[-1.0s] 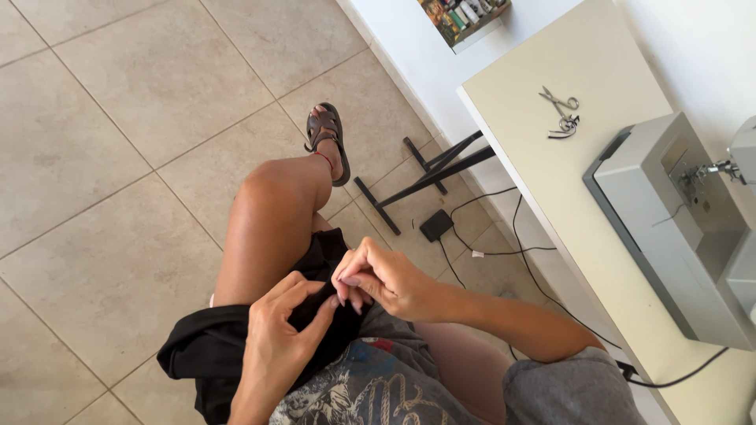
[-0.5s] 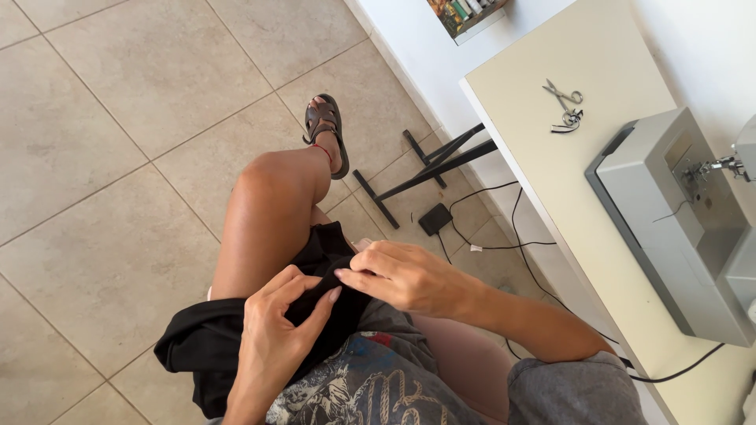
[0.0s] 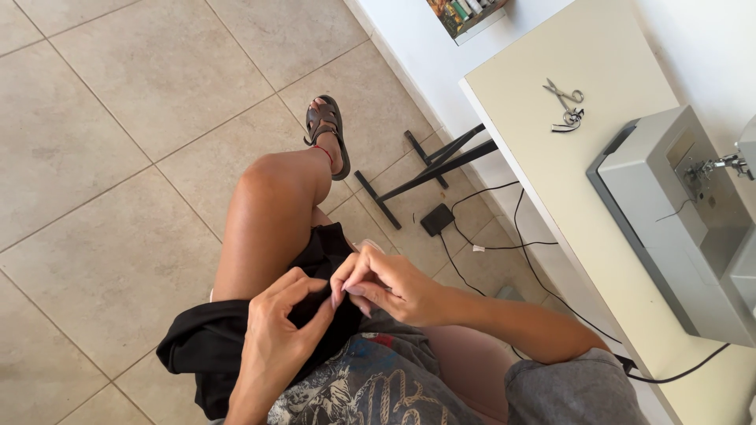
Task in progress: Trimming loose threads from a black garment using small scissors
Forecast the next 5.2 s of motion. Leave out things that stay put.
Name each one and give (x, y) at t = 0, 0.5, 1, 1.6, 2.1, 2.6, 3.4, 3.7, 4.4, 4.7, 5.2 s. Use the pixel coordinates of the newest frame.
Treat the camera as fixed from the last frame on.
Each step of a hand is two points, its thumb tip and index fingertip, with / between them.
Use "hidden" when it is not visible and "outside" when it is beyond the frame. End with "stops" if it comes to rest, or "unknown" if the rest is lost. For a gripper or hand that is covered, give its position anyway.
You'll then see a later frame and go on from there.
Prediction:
black garment: (265, 331) (265, 331) (281, 328) (282, 325) (283, 326) (267, 323) (301, 343) (308, 333) (305, 365) (313, 355) (332, 351)
left hand: (339, 296)/(340, 295) (333, 291)/(321, 302) (327, 304)/(323, 296) (332, 298)/(325, 289) (307, 265)/(303, 261) (255, 272)/(254, 269) (261, 405)/(256, 409) (252, 408)/(246, 414) (349, 288)/(339, 302) (327, 278)/(334, 276) (332, 314)/(322, 330)
right hand: (351, 283)/(356, 287) (359, 273)/(363, 282) (339, 299)/(336, 308) (376, 283)/(368, 285) (345, 247)/(346, 261) (273, 244)/(266, 253) (467, 158)/(462, 167) (445, 165)/(438, 172) (430, 194)/(421, 208) (398, 293)/(392, 292) (381, 226)/(381, 235)

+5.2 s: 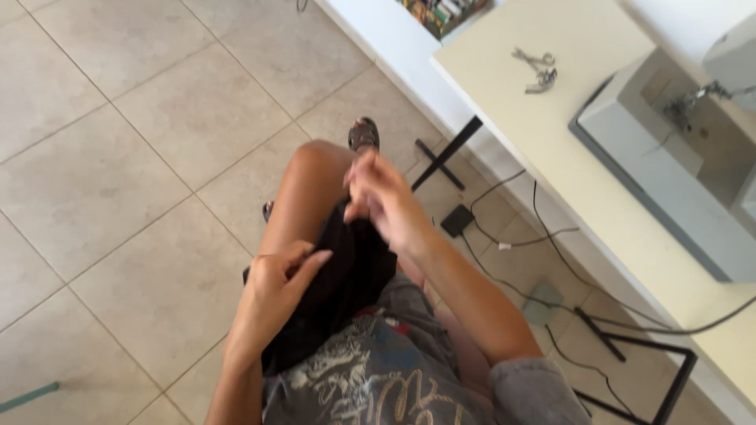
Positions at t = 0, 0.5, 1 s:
black garment: (326, 286) (322, 270) (304, 295)
left hand: (325, 255)/(317, 272) (288, 320)/(275, 348) (287, 390)/(282, 403)
right hand: (357, 169)/(361, 182) (333, 120)/(331, 124) (300, 125)/(302, 138)

